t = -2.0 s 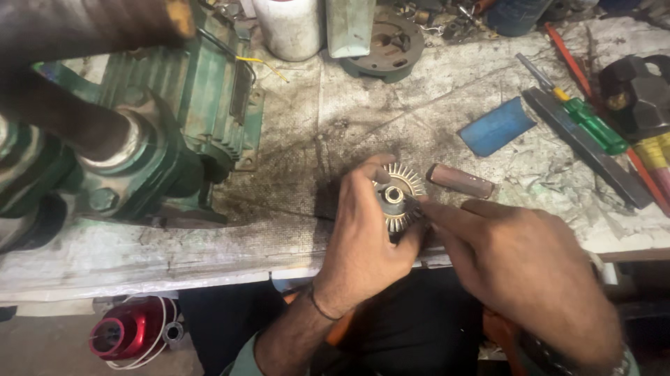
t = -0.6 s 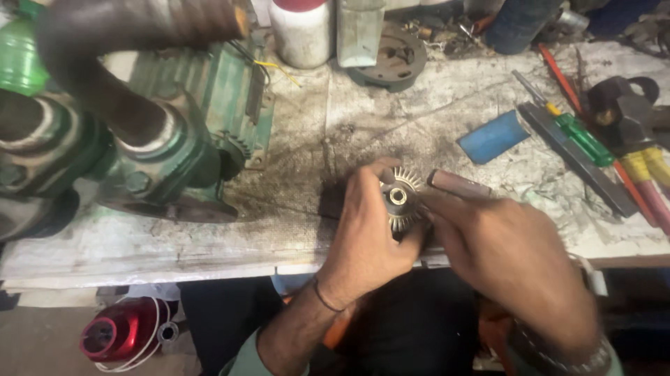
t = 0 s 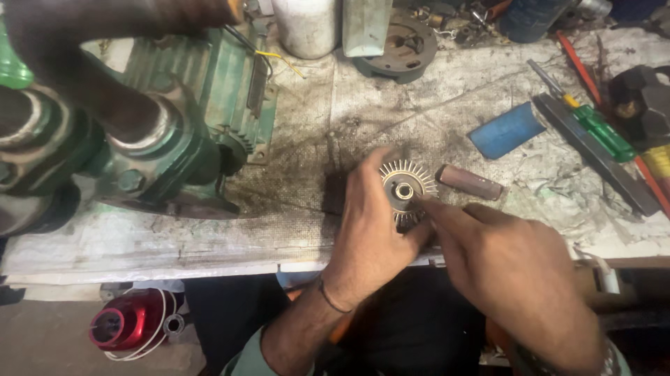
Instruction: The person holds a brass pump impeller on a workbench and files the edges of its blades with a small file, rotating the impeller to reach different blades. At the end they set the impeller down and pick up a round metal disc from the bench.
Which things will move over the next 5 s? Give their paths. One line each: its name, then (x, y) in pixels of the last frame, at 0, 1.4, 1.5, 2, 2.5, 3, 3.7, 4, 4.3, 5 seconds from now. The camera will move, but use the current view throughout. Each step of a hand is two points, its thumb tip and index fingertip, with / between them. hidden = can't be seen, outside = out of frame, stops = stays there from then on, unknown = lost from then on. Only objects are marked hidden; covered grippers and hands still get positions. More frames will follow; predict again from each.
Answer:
small thin metal file: (421, 203) hidden hidden hidden hidden (417, 186) (426, 201) (420, 193) (420, 196) (415, 199)
left hand: (436, 221)/(387, 147) (432, 225)/(396, 161) (431, 221)/(397, 160) (433, 221)/(397, 164) (429, 219)/(394, 161) (425, 216)/(395, 158) (429, 219)/(394, 156) (427, 217)/(394, 158) (427, 219)/(392, 156) (427, 224)/(394, 165)
right hand: (450, 236)/(433, 204) (447, 224)/(437, 199) (442, 225)/(433, 198) (454, 226)/(443, 201) (456, 221)/(440, 196) (448, 214)/(435, 190) (451, 229)/(443, 216) (446, 224)/(435, 201) (447, 227)/(437, 208) (445, 229)/(430, 202)

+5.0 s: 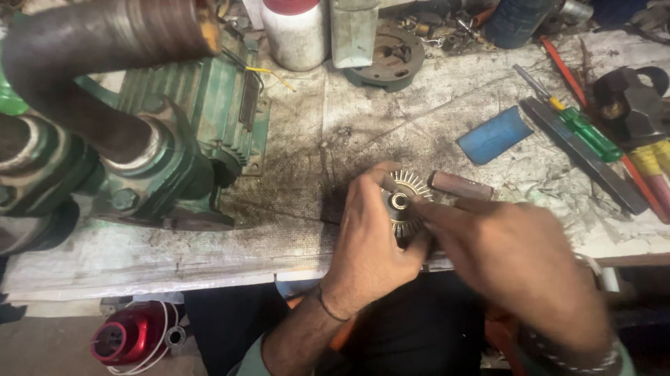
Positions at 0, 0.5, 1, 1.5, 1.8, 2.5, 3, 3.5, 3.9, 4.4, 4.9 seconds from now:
small thin metal file: (414, 207) (422, 213) (422, 210) (423, 213) (422, 213) (426, 210) (419, 197) (423, 197) (428, 209) (425, 204) hidden
left hand: (426, 231)/(391, 174) (427, 228)/(388, 160) (424, 229)/(389, 163) (426, 227)/(388, 165) (428, 230)/(390, 172) (428, 229)/(392, 173) (427, 225)/(391, 168) stops
right hand: (445, 236)/(430, 209) (458, 254)/(439, 218) (447, 243)/(432, 211) (462, 247)/(446, 219) (462, 255)/(443, 223) (454, 239)/(438, 216) (443, 223)/(433, 203) (450, 229)/(443, 207) (447, 236)/(430, 210) (449, 232)/(432, 209) (441, 227)/(427, 203)

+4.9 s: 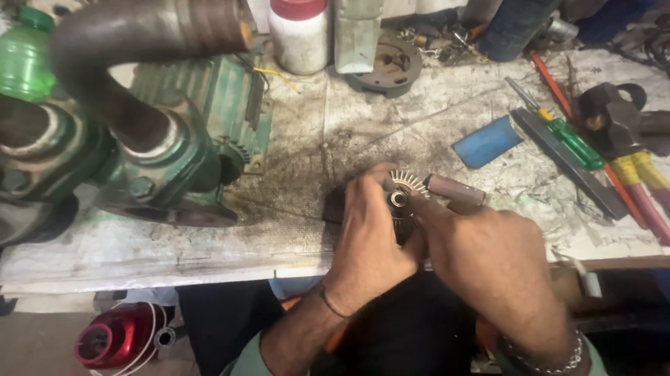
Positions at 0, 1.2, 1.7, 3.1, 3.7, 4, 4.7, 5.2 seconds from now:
left hand: (421, 227)/(387, 168) (426, 229)/(385, 173) (426, 237)/(378, 163) (432, 234)/(388, 175) (435, 231)/(392, 176) (428, 231)/(389, 168) stops
right hand: (438, 228)/(425, 205) (447, 237)/(431, 219) (464, 264)/(449, 229) (447, 234)/(438, 209) (451, 243)/(445, 214) (446, 222)/(440, 202) (452, 232)/(444, 205) (442, 227)/(438, 202)

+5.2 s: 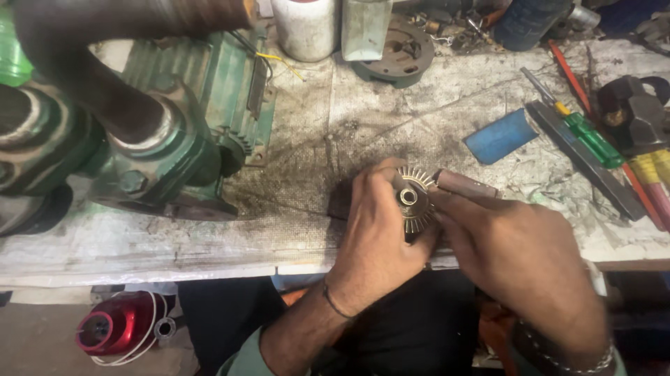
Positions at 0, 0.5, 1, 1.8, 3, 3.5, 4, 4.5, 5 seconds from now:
small thin metal file: (428, 197) (426, 198) (426, 202) (430, 200) (430, 211) (437, 220) (434, 208) (440, 222) (432, 216)
left hand: (436, 227)/(399, 171) (431, 224)/(398, 171) (429, 227)/(396, 171) (432, 222)/(397, 169) (435, 233)/(393, 154) (439, 230)/(411, 170) (441, 225)/(408, 178) (439, 230)/(415, 183) (439, 226)/(408, 183)
right hand: (448, 226)/(444, 200) (446, 221)/(440, 200) (448, 233)/(436, 203) (447, 232)/(444, 209) (460, 245)/(449, 217) (471, 260)/(461, 227) (465, 242)/(454, 216) (469, 261)/(462, 230) (459, 253)/(450, 220)

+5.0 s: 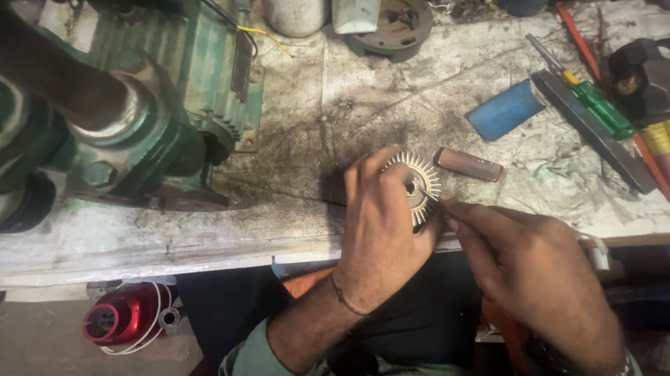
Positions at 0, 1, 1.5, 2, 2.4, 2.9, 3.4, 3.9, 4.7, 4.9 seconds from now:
small thin metal file: (432, 198) (436, 194) (437, 197) (428, 187) (427, 190) (434, 197) (431, 193) (434, 192) (432, 179) (436, 193)
left hand: (440, 208)/(406, 165) (440, 211)/(414, 172) (440, 212)/(414, 168) (436, 209)/(406, 166) (437, 207)/(388, 145) (441, 206)/(391, 149) (440, 207)/(395, 150) stops
right hand: (461, 236)/(451, 202) (465, 232)/(458, 208) (470, 235)/(461, 212) (450, 220)/(436, 192) (450, 220)/(437, 189) (464, 233)/(452, 201) (447, 220)/(438, 193) (448, 222)/(441, 199) (467, 206)/(461, 193) (458, 217)/(443, 206)

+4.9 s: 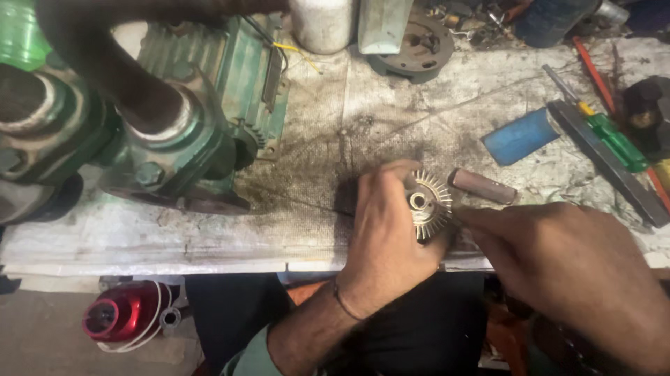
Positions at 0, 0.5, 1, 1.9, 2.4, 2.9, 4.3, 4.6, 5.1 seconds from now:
left hand: (454, 231)/(412, 165) (449, 229)/(412, 170) stops
right hand: (466, 236)/(452, 225) (460, 240)/(451, 224) (471, 236)/(454, 221) (457, 239)/(449, 215) (458, 237)/(449, 218) (461, 240)/(445, 213) (464, 241)/(453, 219) (456, 231)/(444, 210) (463, 239)/(451, 214)

